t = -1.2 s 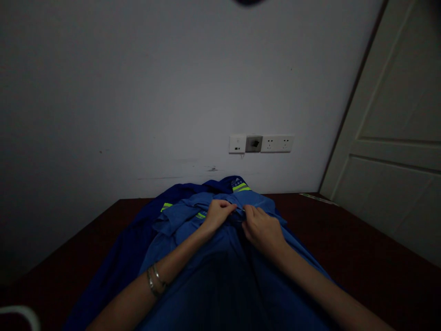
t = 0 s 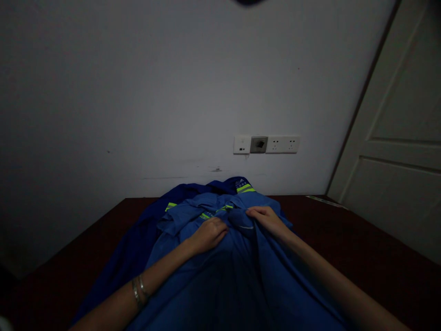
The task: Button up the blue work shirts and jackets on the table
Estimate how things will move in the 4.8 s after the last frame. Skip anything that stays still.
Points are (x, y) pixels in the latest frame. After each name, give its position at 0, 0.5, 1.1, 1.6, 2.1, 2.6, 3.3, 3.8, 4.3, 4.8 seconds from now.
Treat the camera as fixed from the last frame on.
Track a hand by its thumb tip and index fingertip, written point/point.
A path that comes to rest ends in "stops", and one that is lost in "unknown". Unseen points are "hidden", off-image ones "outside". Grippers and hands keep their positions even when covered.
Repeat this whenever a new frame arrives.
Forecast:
light blue work shirt with neon stripes: (233, 263) (231, 253) (234, 248) stops
left hand: (226, 232)/(229, 234) (227, 218)/(231, 218) (233, 216)/(235, 216) (234, 221)/(239, 221) (229, 213)/(232, 213) (233, 216)/(236, 217) (231, 213)/(233, 213) (231, 214)/(228, 214) stops
right hand: (247, 212)/(245, 218) (239, 200)/(236, 206) (237, 208)/(235, 214) (235, 212)/(232, 217) (239, 205)/(237, 212) (239, 205)/(239, 213) (236, 208)/(235, 212) (238, 208)/(234, 213) (236, 217)/(232, 214) (237, 220)/(232, 216)

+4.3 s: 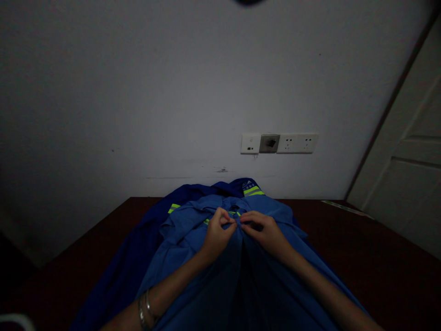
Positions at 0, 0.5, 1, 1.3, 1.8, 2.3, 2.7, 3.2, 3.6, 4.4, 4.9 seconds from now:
left hand: (236, 223)/(229, 220) (237, 226)/(231, 218) (235, 226)/(233, 218) (237, 227)/(237, 219) (237, 228)/(247, 221) (237, 227)/(243, 224) (236, 228)/(241, 225) (239, 232)/(240, 228) (239, 228)/(243, 223) (237, 224)/(240, 221) (231, 219)/(235, 215)
right hand: (242, 225)/(238, 223) (244, 229)/(238, 224) (244, 226)/(242, 227) (244, 227)/(242, 227) (245, 229)/(241, 227) (244, 230)/(241, 229) (244, 232)/(241, 230) (245, 234)/(241, 231) (246, 233)/(242, 230) (243, 230)/(239, 220) (243, 227)/(240, 221)

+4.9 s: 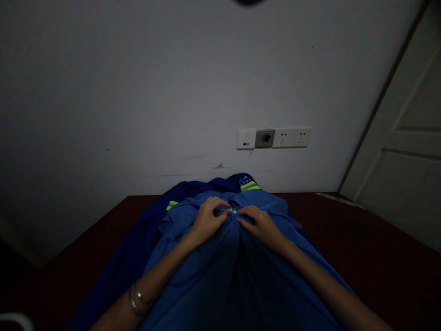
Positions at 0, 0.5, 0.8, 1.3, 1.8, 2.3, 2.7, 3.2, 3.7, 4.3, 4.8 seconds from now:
light blue work shirt with neon stripes: (234, 259) (233, 264) (234, 266) (234, 268) (233, 268) (234, 267) (232, 267) (230, 266) (231, 277) (233, 279) (236, 280)
left hand: (228, 213)/(232, 209) (224, 249)/(232, 239) (228, 256)/(230, 249) (231, 258)/(229, 252) (227, 245)/(230, 244) (226, 222)/(230, 220) (228, 222)/(233, 220) (229, 223)/(233, 220) (226, 217)/(229, 216) (225, 220)/(229, 217) (232, 233)/(237, 229)
right hand: (240, 220)/(236, 215) (242, 215)/(239, 210) (242, 214)/(239, 210) (241, 215)/(239, 210) (242, 218)/(238, 212) (243, 220)/(239, 214) (235, 226)/(231, 221) (235, 224)/(231, 221) (261, 260)/(257, 264) (265, 272)/(259, 272) (266, 233)/(259, 237)

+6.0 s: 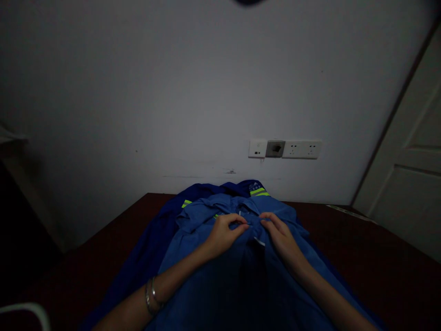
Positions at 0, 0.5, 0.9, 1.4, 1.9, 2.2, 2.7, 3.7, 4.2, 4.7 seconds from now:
left hand: (248, 226)/(250, 226) (248, 227)/(249, 228) (249, 230)/(250, 231) (250, 232)/(251, 232) (249, 230)/(255, 232) (249, 230)/(252, 232) (247, 229)/(248, 231) (248, 231)/(242, 222) (247, 229)/(241, 221) (248, 232)/(245, 225)
right hand: (261, 220)/(257, 218) (262, 222)/(252, 220) (266, 219)/(253, 222) (261, 224)/(254, 224) (257, 228)/(252, 228) (256, 229)/(251, 228) (256, 230)/(251, 230) (257, 236)/(247, 234) (257, 235)/(252, 233) (257, 233)/(254, 234)

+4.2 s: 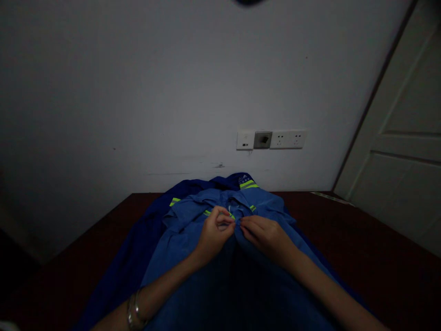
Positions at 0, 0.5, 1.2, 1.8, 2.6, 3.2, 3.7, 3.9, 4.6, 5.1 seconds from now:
left hand: (236, 224)/(229, 217) (236, 228)/(233, 220) (234, 232)/(242, 221) (235, 230)/(238, 228) stops

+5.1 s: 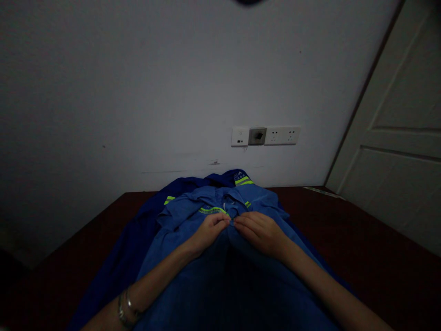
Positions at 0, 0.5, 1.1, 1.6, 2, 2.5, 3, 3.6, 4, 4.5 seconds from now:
light blue work shirt with neon stripes: (230, 260) (230, 260) (230, 260) (231, 262) (231, 269) (230, 269) (230, 270) (230, 275) (227, 277) (228, 279)
left hand: (231, 221)/(234, 226) (231, 224)/(236, 215) (232, 225)/(236, 221) (231, 227)/(235, 218) (226, 244)/(230, 246) (221, 260)/(222, 255) (222, 261)/(220, 262) (218, 232)/(224, 230) (223, 230)/(226, 220) (217, 222)/(220, 221)
right hand: (241, 231)/(234, 228) (243, 226)/(237, 223) (242, 228)/(237, 225) (242, 225)/(238, 223) (243, 221)/(240, 220) (243, 221)/(240, 220) (242, 223)/(238, 222) (235, 222)/(229, 218) (229, 229)/(226, 226) (242, 237)/(239, 235)

